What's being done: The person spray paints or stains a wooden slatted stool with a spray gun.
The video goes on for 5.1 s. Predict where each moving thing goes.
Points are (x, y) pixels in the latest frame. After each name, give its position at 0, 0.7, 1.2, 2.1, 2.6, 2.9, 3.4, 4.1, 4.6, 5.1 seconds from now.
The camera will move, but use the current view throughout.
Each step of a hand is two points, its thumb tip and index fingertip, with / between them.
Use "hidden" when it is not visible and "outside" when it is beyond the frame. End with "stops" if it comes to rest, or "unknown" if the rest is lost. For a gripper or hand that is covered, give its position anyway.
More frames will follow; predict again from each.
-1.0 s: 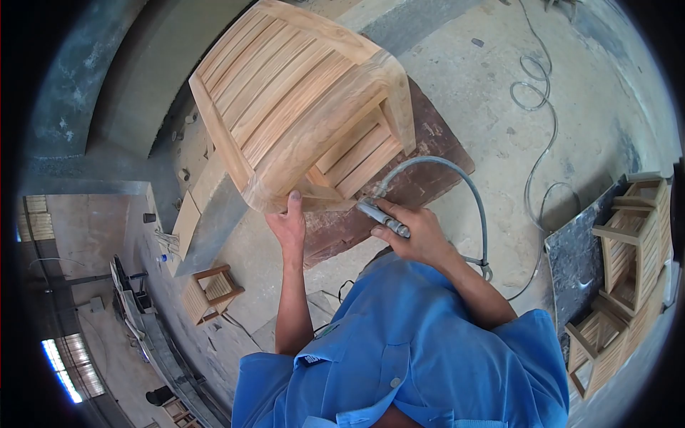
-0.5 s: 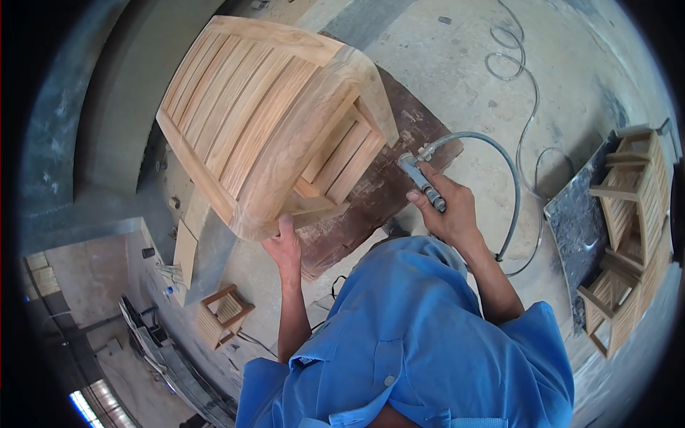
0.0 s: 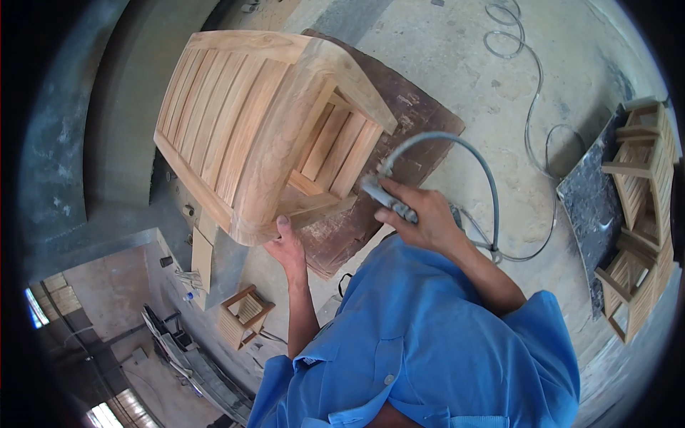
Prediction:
wooden slatted stool: (268, 134) (271, 134) (213, 103) (190, 102) (192, 96) (192, 91) (194, 85) (205, 77) (202, 79) (206, 107)
metal spray gun with hose: (385, 197) (359, 193) (429, 163) (400, 126) (341, 182) (314, 143) (279, 139) (314, 108) (300, 202) (208, 164)
brown square turntable board: (364, 160) (364, 160) (364, 160) (364, 160) (364, 160) (364, 160) (292, 138) (270, 148) (270, 159) (281, 174)
left hand: (283, 214)/(266, 207) (262, 208)/(266, 211) (122, 146)/(134, 155) (107, 135)/(124, 142) (116, 119)/(125, 139) (137, 114)/(133, 132) (135, 102)/(130, 117) (138, 94)/(135, 104) (143, 100)/(134, 111) (155, 75)/(140, 47)
right hand: (377, 219)/(379, 182) (354, 212)/(355, 181) (425, 192)/(429, 145) (397, 162)/(391, 119) (345, 209)/(336, 167) (310, 160)/(313, 132) (272, 149)/(278, 130) (306, 115)/(316, 99) (303, 220)/(293, 186) (237, 225)/(199, 140)

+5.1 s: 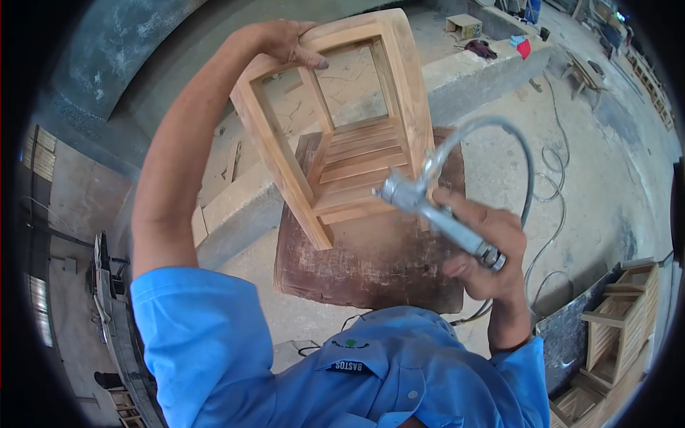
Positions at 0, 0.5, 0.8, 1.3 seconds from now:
wooden slatted stool: (340, 128) (350, 160) (356, 162) (369, 163)
metal spray gun with hose: (433, 217) (424, 281) (449, 291) (509, 305)
left hand: (326, 65)/(317, 24) (324, 122)/(324, 71) (331, 182)/(333, 118) (361, 251)/(365, 192)
right hand: (429, 272)/(435, 194) (422, 307)/(419, 265) (445, 313)/(446, 279) (504, 318)/(510, 295)

